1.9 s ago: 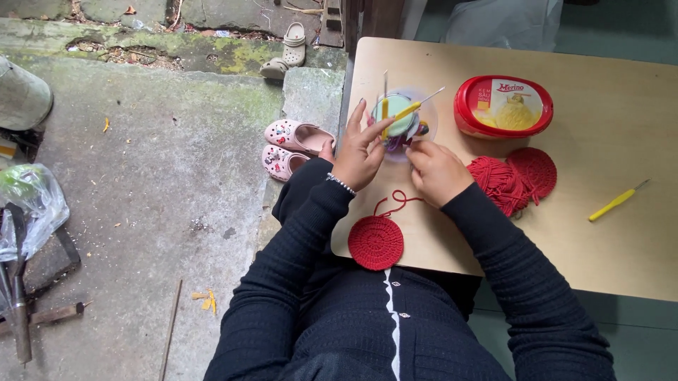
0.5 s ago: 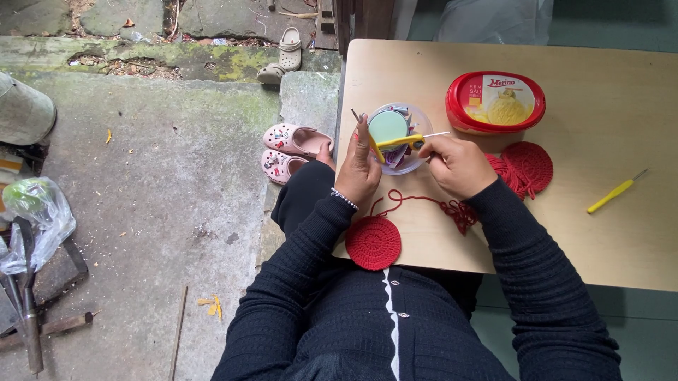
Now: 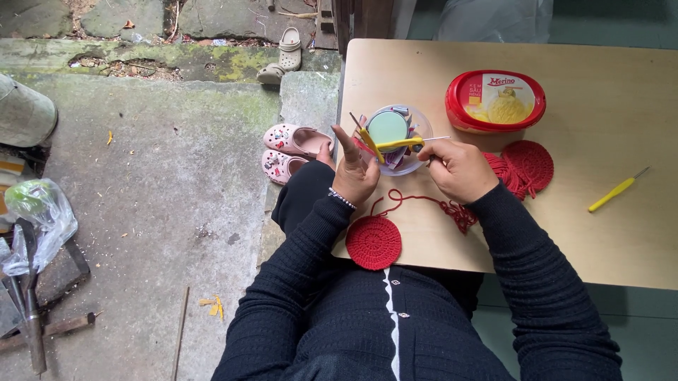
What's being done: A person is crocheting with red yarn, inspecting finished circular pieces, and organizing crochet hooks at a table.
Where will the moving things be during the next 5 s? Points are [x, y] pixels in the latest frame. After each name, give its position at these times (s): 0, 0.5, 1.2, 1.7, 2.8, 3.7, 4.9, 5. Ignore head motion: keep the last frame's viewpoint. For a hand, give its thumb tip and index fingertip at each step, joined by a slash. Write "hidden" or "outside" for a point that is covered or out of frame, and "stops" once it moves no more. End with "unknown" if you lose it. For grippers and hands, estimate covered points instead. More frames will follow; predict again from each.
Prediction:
purple thread snips: [394, 160] [394, 160] hidden hidden [557, 248] [385, 250] [461, 216] [458, 213]
yellow crochet hook: [406, 142] [406, 142] [383, 108] [402, 117] stops
left hand: [371, 161]/[334, 126] [374, 160]/[343, 125] [377, 156]/[400, 144] [385, 156]/[403, 140] [391, 199]/[389, 200] [416, 173]/[427, 164] [442, 194]/[481, 182] [441, 196]/[479, 184]
right hand: [435, 158]/[420, 159] [424, 177]/[404, 166] [408, 166]/[394, 158] [400, 170]/[398, 160] [544, 266]/[547, 239] [386, 256]/[376, 248] [464, 204]/[441, 210] [460, 201]/[442, 212]

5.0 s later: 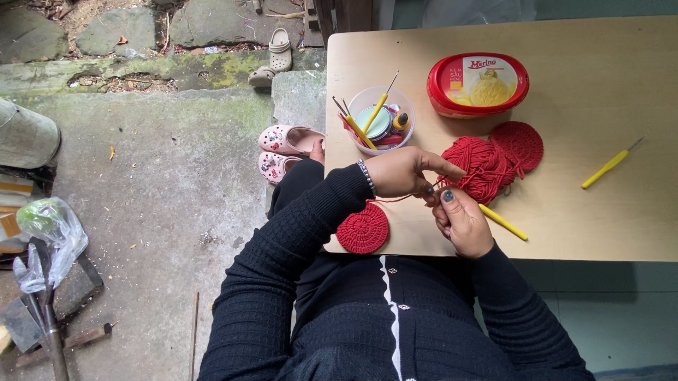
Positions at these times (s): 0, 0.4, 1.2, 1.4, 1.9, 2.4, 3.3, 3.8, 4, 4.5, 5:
red crocheted circle: [362, 228] [362, 228] [363, 228] [366, 230] [378, 199] hidden hidden hidden hidden hidden hidden
red crocheted circle: [517, 145] [517, 145] [516, 145] [522, 143] [455, 186] [392, 198] [399, 202] [396, 197] [403, 195] [472, 163] [620, 90]
purple thread snips: [443, 202] [439, 199] [569, 144] [556, 138] [502, 190] [430, 202] [442, 197] [437, 199] [443, 194] [516, 178] outside
left hand: [428, 186]/[464, 172] [427, 191]/[465, 177] [348, 229]/[329, 220] [347, 231]/[338, 230] [356, 196]/[351, 172] [376, 200]/[368, 169] [376, 230]/[392, 190] [376, 224]/[358, 164] [374, 222]/[359, 163] [378, 213]/[373, 173] [367, 210]/[370, 194]
right hand: [447, 190]/[430, 202] [444, 189]/[433, 211] [538, 145]/[558, 150] [538, 142]/[553, 146] [482, 191]/[479, 176] [404, 206]/[411, 206] [423, 195]/[427, 190] [413, 201]/[424, 182] [422, 197]/[431, 180] [489, 169]/[504, 162] outside/[668, 128]

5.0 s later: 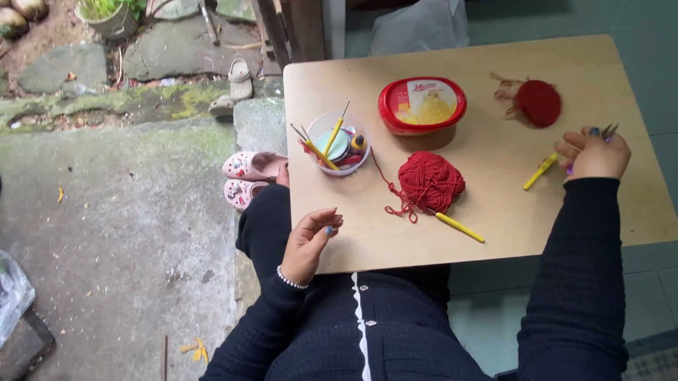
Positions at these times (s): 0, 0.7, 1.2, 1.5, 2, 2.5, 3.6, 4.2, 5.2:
red crocheted circle: hidden hidden hidden [530, 105] [530, 105] [530, 105] [530, 105] [504, 127] [380, 202]
red crocheted circle: [538, 102] [538, 102] [541, 100] [558, 105] [382, 214] [361, 221] [373, 205] [365, 210] [350, 221]
purple thread snips: [595, 143] [488, 154] stops
left hand: [332, 228]/[334, 212] [328, 231]/[336, 223] [329, 234]/[337, 226] [330, 228]/[340, 218] [373, 204]/[375, 187] [308, 189]/[365, 185] [370, 206]/[373, 196] [356, 211]/[362, 193] [349, 205]/[355, 203]
right hand: [595, 133]/[584, 131] [488, 156]/[500, 145] [537, 125]/[529, 125] [590, 104]/[589, 99] [401, 210]/[407, 176] [367, 269]/[369, 235] [476, 147]/[467, 146] [509, 126]/[528, 134] [401, 185]/[398, 182]

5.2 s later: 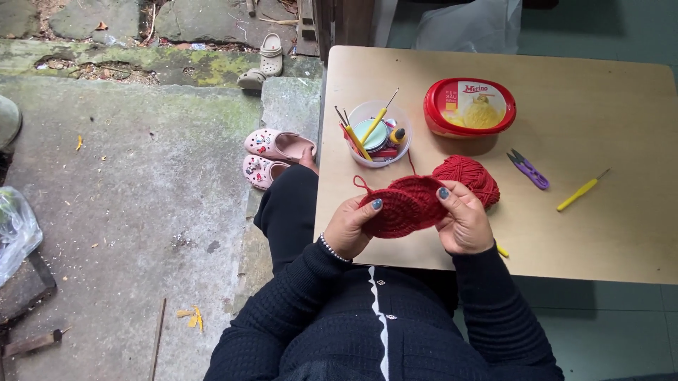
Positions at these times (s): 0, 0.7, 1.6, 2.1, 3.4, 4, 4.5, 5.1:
red crocheted circle: [422, 199] [425, 201] [402, 218] [406, 217] [415, 203] [415, 198] [409, 202] [409, 204]
red crocheted circle: [389, 213] [366, 195] [353, 219] [348, 217] [343, 197] [358, 202] [362, 206] [356, 204]
left hand: [384, 197]/[389, 196] [356, 178]/[364, 176] [371, 263]/[364, 215] [383, 273]/[372, 214] [327, 180]/[330, 175] [321, 184]/[342, 160] [321, 193]/[346, 162] [332, 192]/[338, 164]
right hand: [439, 186]/[435, 181] [433, 191]/[438, 179] [377, 251]/[380, 213] [373, 255]/[382, 213] [436, 204]/[442, 190] [435, 199]/[435, 181] [428, 200]/[421, 184] [433, 199]/[428, 190]

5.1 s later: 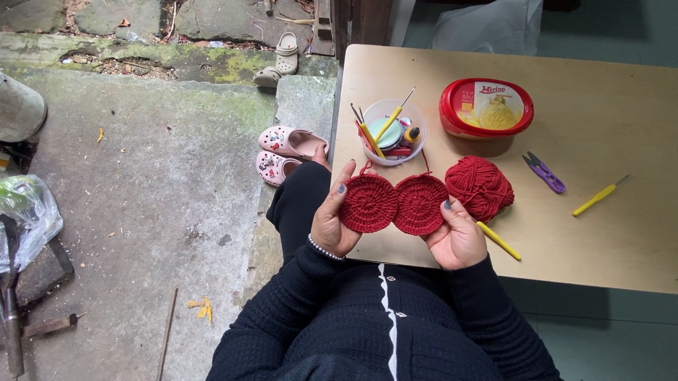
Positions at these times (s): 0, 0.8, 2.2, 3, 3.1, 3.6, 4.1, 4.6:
red crocheted circle: [421, 204] [418, 207] [403, 220] [406, 220] [406, 221] [425, 201] [434, 198] [431, 201]
red crocheted circle: [368, 203] [366, 205] [353, 223] [356, 230] [357, 231] [353, 225] [363, 196] [370, 194]
left hand: [344, 190]/[352, 163] [326, 182]/[355, 164] [383, 242]/[385, 228] [351, 229]/[329, 212] [351, 231]/[331, 219] [341, 216]/[332, 205] [338, 188]/[338, 173] [344, 192]/[341, 172]
right hand: [445, 200]/[440, 191] [440, 203]/[437, 193] [407, 214]/[412, 195] [420, 218]/[434, 198] [412, 221]/[430, 195] [442, 187]/[443, 187] [455, 186]/[456, 180] [450, 192]/[453, 185]

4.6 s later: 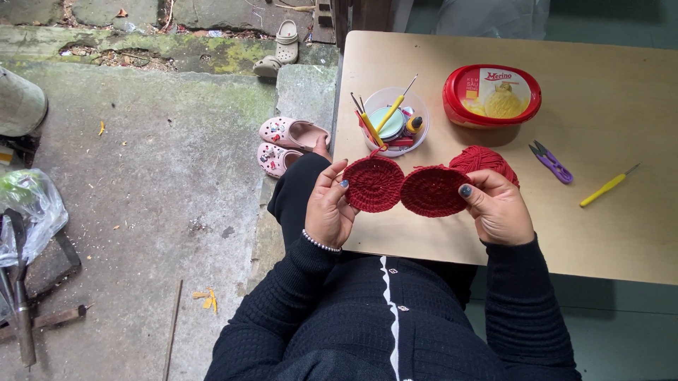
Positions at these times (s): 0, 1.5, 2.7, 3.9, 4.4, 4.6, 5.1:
red crocheted circle: [435, 192] [407, 224] outside stops
red crocheted circle: [373, 184] [381, 208] [612, 116] stops
yellow crochet hook: [607, 187] [607, 187] [607, 187] [615, 186] [608, 174] [601, 177] [601, 177]
left hand: [346, 183]/[343, 163] [384, 190]/[386, 194] [351, 191]/[355, 186] [358, 200]/[363, 193] [353, 198]/[358, 190] [351, 197]/[357, 189] [369, 230]/[350, 206]
right hand: [454, 182]/[457, 174] [410, 209]/[414, 203] outside [557, 205]/[585, 190] [560, 208]/[598, 192] [560, 207]/[601, 192] [556, 208]/[594, 196]

